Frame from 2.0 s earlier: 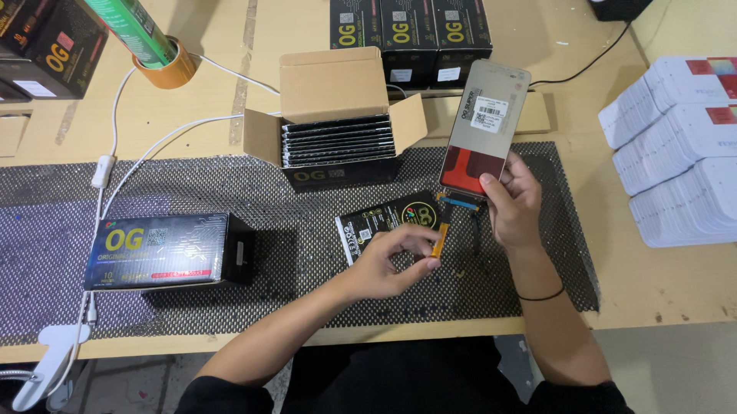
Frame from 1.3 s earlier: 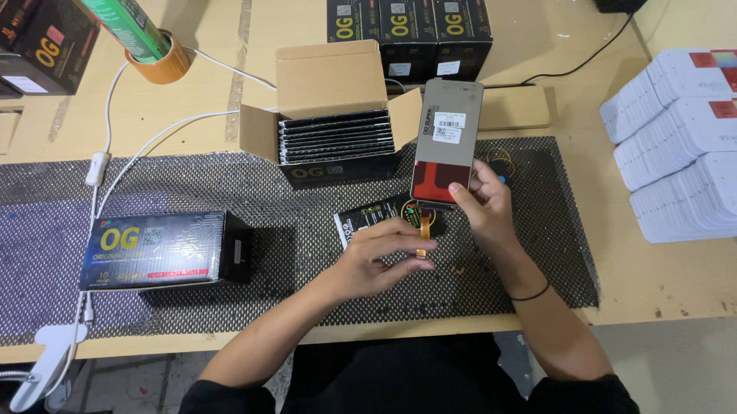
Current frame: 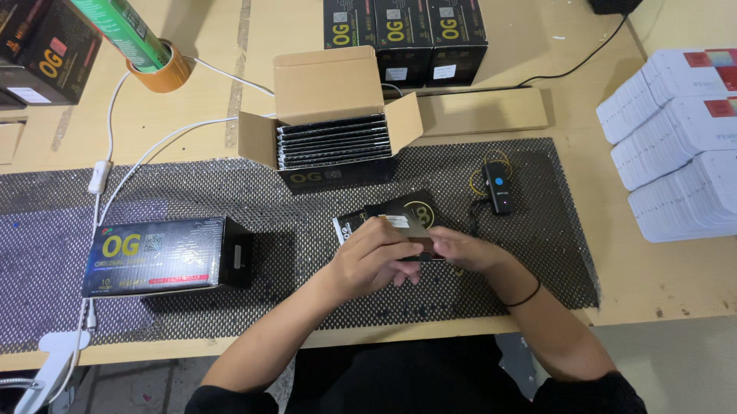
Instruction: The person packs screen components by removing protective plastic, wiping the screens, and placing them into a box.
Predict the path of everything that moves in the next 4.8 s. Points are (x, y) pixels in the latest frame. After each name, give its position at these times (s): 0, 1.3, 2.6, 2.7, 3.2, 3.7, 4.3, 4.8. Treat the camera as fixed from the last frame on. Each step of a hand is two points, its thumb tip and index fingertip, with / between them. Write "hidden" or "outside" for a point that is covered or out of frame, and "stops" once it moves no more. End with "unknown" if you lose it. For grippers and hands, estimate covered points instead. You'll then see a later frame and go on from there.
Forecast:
phone screen with protective film and flex cable: (408, 230) (424, 200) (439, 193) (430, 188) (358, 138) (363, 141) (396, 177) (396, 163)
left hand: (420, 268)/(424, 249) (379, 217)/(397, 211) (428, 241)/(423, 216) (422, 232)/(415, 211) (379, 191)/(360, 176) (382, 203)/(363, 186) (389, 225)/(378, 208) (393, 220)/(381, 201)
right hand: (432, 246)/(407, 245) (428, 234)/(417, 229) (472, 168)/(477, 168) (453, 179)/(459, 178) (442, 211)/(449, 214) (505, 194)/(501, 197) (511, 194)/(510, 195) (512, 193)/(512, 193)

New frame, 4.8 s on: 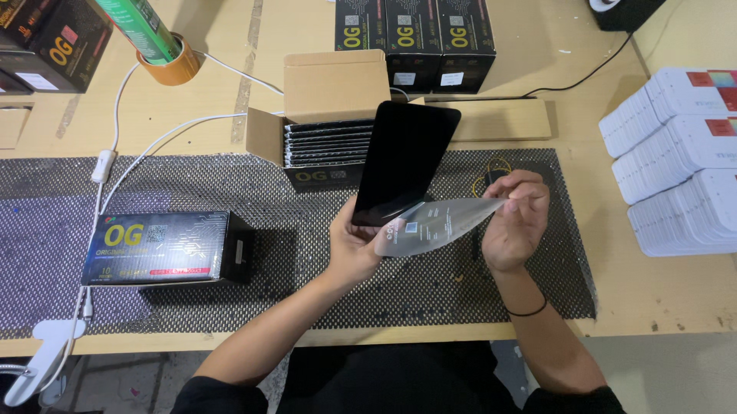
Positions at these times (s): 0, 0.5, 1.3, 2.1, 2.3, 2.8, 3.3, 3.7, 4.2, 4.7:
phone screen with protective film and flex cable: (402, 164) (387, 147) (395, 144) (403, 153) (422, 167) (447, 187) (402, 151) (441, 175) (449, 194) (439, 222)
left hand: (397, 221)/(385, 202) (396, 206)/(370, 168) (378, 203)/(387, 177) (374, 208)/(382, 181) (391, 217)/(397, 189) (401, 222)/(418, 199) (375, 204)/(380, 172) (402, 223)/(413, 192) (401, 222)/(420, 200) (385, 213)/(416, 225)
right hand: (515, 199)/(515, 199) (494, 206)/(500, 213) (363, 320)/(361, 321) (415, 298)/(428, 302) (473, 252)/(485, 250) (557, 200)/(563, 196) (414, 231)/(405, 215) (444, 218)/(435, 185) (497, 198)/(487, 158) (474, 221)/(491, 216)

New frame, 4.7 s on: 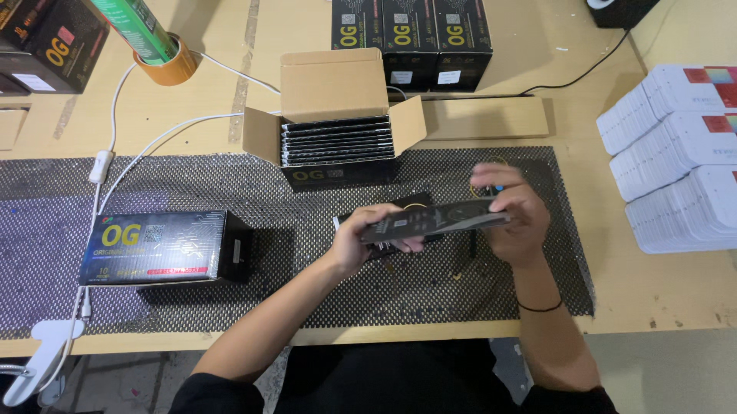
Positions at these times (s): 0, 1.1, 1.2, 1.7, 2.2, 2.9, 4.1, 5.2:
phone screen with protective film and flex cable: (435, 220) (388, 178) (383, 177) (368, 162) (359, 154) (359, 155) (445, 225) (509, 162)
black OG screen sleeve: (397, 207) (397, 207) (397, 207) (397, 207) (397, 207) (397, 207) (397, 207) (398, 227)
small black barcode scanner: (494, 190) (489, 190) (492, 187) (479, 175) (467, 197) (466, 202) (472, 190) (486, 211)
left hand: (382, 211)/(413, 223) (368, 196)/(386, 181) (369, 194)/(373, 177) (381, 202)/(357, 164) (358, 188)/(342, 154) (354, 188)/(342, 157) (420, 248)/(433, 220) (427, 262)/(403, 192)
right hand: (471, 218)/(488, 213) (469, 206)/(491, 183) (481, 203)/(499, 183) (477, 186)/(476, 164) (466, 206)/(466, 190) (464, 211)/(466, 196) (474, 215)/(472, 184) (549, 166)/(583, 144)

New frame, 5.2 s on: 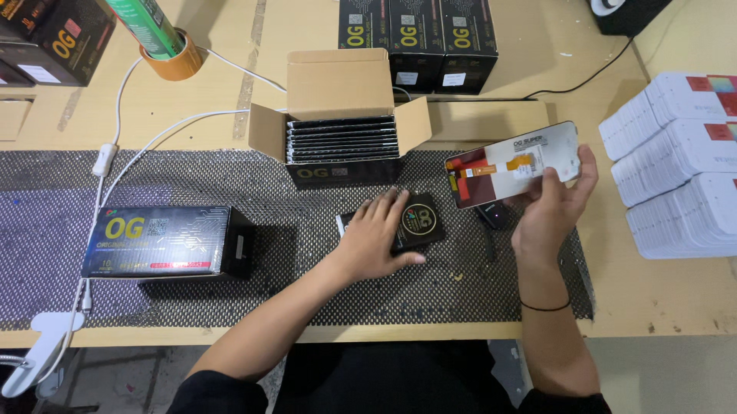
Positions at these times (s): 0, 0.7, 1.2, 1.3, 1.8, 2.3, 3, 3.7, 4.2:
phone screen with protective film and flex cable: (512, 164) (489, 167) (475, 175) (455, 184) hidden hidden hidden hidden hidden
black OG screen sleeve: (401, 227) (407, 216) (399, 215) (401, 213) (399, 206) (384, 162) (367, 108) (353, 134) hidden
left hand: (428, 262)/(406, 192) (423, 243)/(409, 180) (420, 240)/(403, 175) (420, 239)/(404, 175) (418, 238)/(397, 166) (362, 176)/(365, 160) (340, 111)/(347, 101) (357, 149)/(344, 138) (265, 133)/(226, 118)
right hand: (552, 169)/(586, 149) (531, 176)/(562, 152) (511, 178)/(539, 154) (489, 185)/(511, 156) (424, 217)/(432, 190) (449, 205)/(464, 169) (460, 200)/(458, 179) (455, 201)/(447, 192) (432, 193)/(435, 166)

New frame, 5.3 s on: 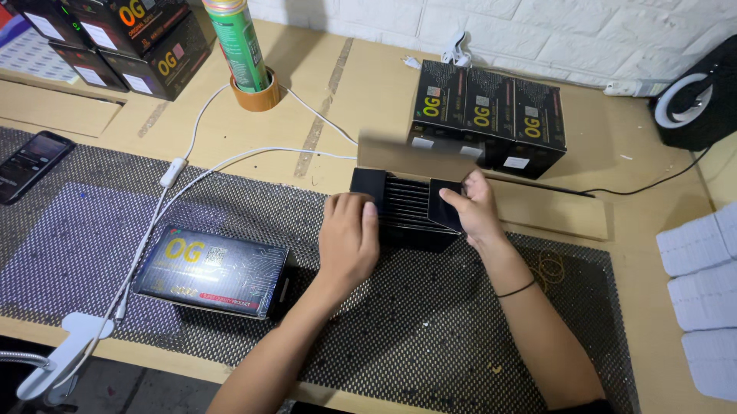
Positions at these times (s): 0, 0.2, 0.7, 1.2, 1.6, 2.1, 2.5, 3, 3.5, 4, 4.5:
black OG box of screens with flap lid: (407, 208) (410, 205) (413, 217) (415, 217) (416, 216) (407, 210) (351, 211) (233, 206) (255, 215) stops
left hand: (371, 207)/(374, 204) (367, 198)/(341, 168) (397, 226)/(392, 201) (400, 223)/(388, 199) (402, 222)/(388, 202) (408, 231)/(380, 203) (413, 274)/(394, 235) (400, 269)/(391, 245) (415, 259)/(408, 247) (463, 281)/(474, 250) (480, 296)/(503, 278)
right hand: (440, 193)/(456, 160) (441, 203)/(442, 198) (431, 231)/(424, 218) (431, 230)/(427, 221) (433, 232)/(430, 226) (426, 247)/(436, 201) (395, 252)/(400, 196) (291, 246)/(282, 205) (297, 230)/(292, 186) (442, 283)/(430, 259) (468, 306)/(474, 299)

